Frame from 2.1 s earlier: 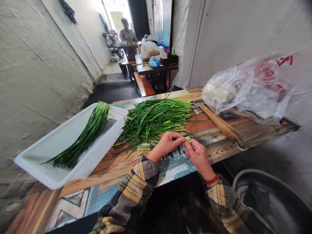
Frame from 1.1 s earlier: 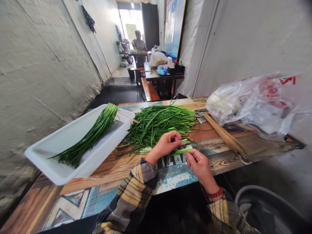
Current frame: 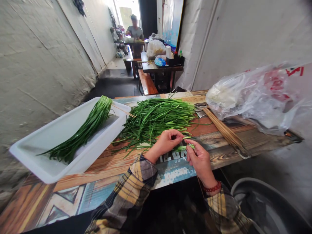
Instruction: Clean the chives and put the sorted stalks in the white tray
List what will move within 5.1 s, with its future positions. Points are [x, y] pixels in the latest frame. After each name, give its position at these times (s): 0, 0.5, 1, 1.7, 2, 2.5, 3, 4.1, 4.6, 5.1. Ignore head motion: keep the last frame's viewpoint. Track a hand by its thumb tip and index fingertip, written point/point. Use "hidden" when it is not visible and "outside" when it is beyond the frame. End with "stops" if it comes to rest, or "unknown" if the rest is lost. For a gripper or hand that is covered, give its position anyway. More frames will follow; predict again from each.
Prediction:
right hand: [187, 147]/[184, 141] [187, 146]/[184, 141] [187, 146]/[183, 141] [187, 146]/[184, 142] [188, 146]/[189, 135] [188, 145]/[189, 139] [189, 144]/[190, 143] [189, 144]/[187, 144] [189, 144]/[186, 143] [188, 145]/[184, 143]

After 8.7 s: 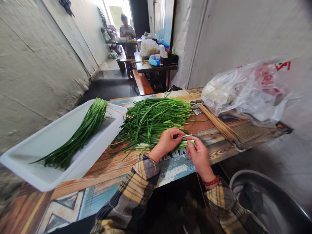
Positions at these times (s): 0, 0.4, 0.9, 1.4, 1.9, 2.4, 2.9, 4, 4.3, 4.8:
small bunch of chives on a bamboo skewer: [182, 145] [182, 145] [182, 145] [182, 145] [183, 144] [176, 145] [176, 145] [177, 145] [179, 145] [181, 144]
left hand: [182, 137]/[185, 138] [182, 137]/[185, 138] [183, 138]/[186, 139] [182, 138]/[185, 139] [183, 139]/[187, 142] [167, 126]/[170, 125] [166, 130]/[167, 132] [169, 131]/[171, 132] [177, 135]/[178, 135] [182, 137]/[185, 139]

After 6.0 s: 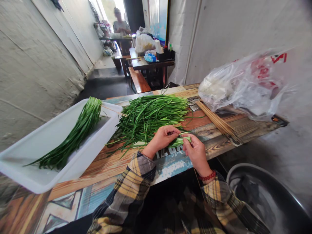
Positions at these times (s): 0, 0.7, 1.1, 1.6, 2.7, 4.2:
left hand: [179, 134]/[181, 135] [179, 135]/[182, 137] [175, 131]/[179, 132] [169, 131]/[171, 130] [178, 134]/[179, 135] [178, 134]/[180, 136]

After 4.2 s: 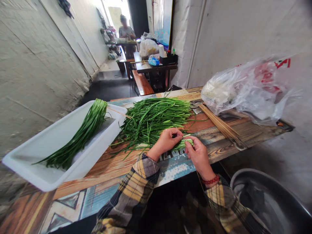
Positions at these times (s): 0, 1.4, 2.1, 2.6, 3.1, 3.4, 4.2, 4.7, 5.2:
small bunch of chives on a bamboo skewer: [180, 144] [181, 145] [183, 143] [179, 137] [181, 138] [183, 140] [181, 145] [171, 150] [170, 152]
left hand: [182, 137]/[183, 139] [182, 138]/[183, 141] [184, 141]/[185, 142] [180, 134]/[178, 139] [184, 136]/[178, 143] [185, 138]/[178, 144] [186, 140]/[184, 146] [165, 129]/[163, 137] [157, 122]/[160, 124]
right hand: [186, 142]/[185, 139] [186, 142]/[187, 134] [186, 141]/[186, 138] [183, 142]/[179, 147] [185, 143]/[182, 149] [185, 142]/[183, 148] [186, 140]/[185, 138] [183, 144]/[183, 147] [181, 146]/[181, 149]

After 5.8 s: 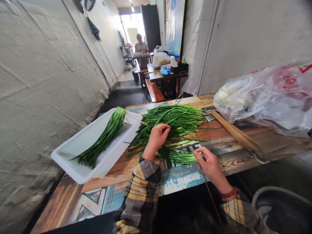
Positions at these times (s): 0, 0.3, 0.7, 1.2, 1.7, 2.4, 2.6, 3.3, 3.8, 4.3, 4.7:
small bunch of chives on a bamboo skewer: [182, 157] [181, 158] [180, 157] [184, 156] [193, 153] [191, 154] stops
left hand: [169, 129]/[171, 130] [157, 130]/[160, 131] [154, 140]/[161, 141] [178, 138]/[180, 138] [195, 143]/[196, 144] [194, 144]/[196, 145] [194, 144]/[197, 145] [195, 144]/[198, 146] [195, 144]/[198, 145] [195, 144]/[196, 147] [195, 145]/[197, 148]
right hand: [194, 152]/[194, 155] [194, 152]/[194, 155] [194, 152]/[194, 154] [194, 151]/[194, 152] [199, 148]/[196, 147] [199, 149]/[195, 147] [199, 149]/[195, 147] [199, 148]/[195, 147] [200, 149]/[200, 140] [199, 149]/[199, 143] [199, 149]/[199, 145]

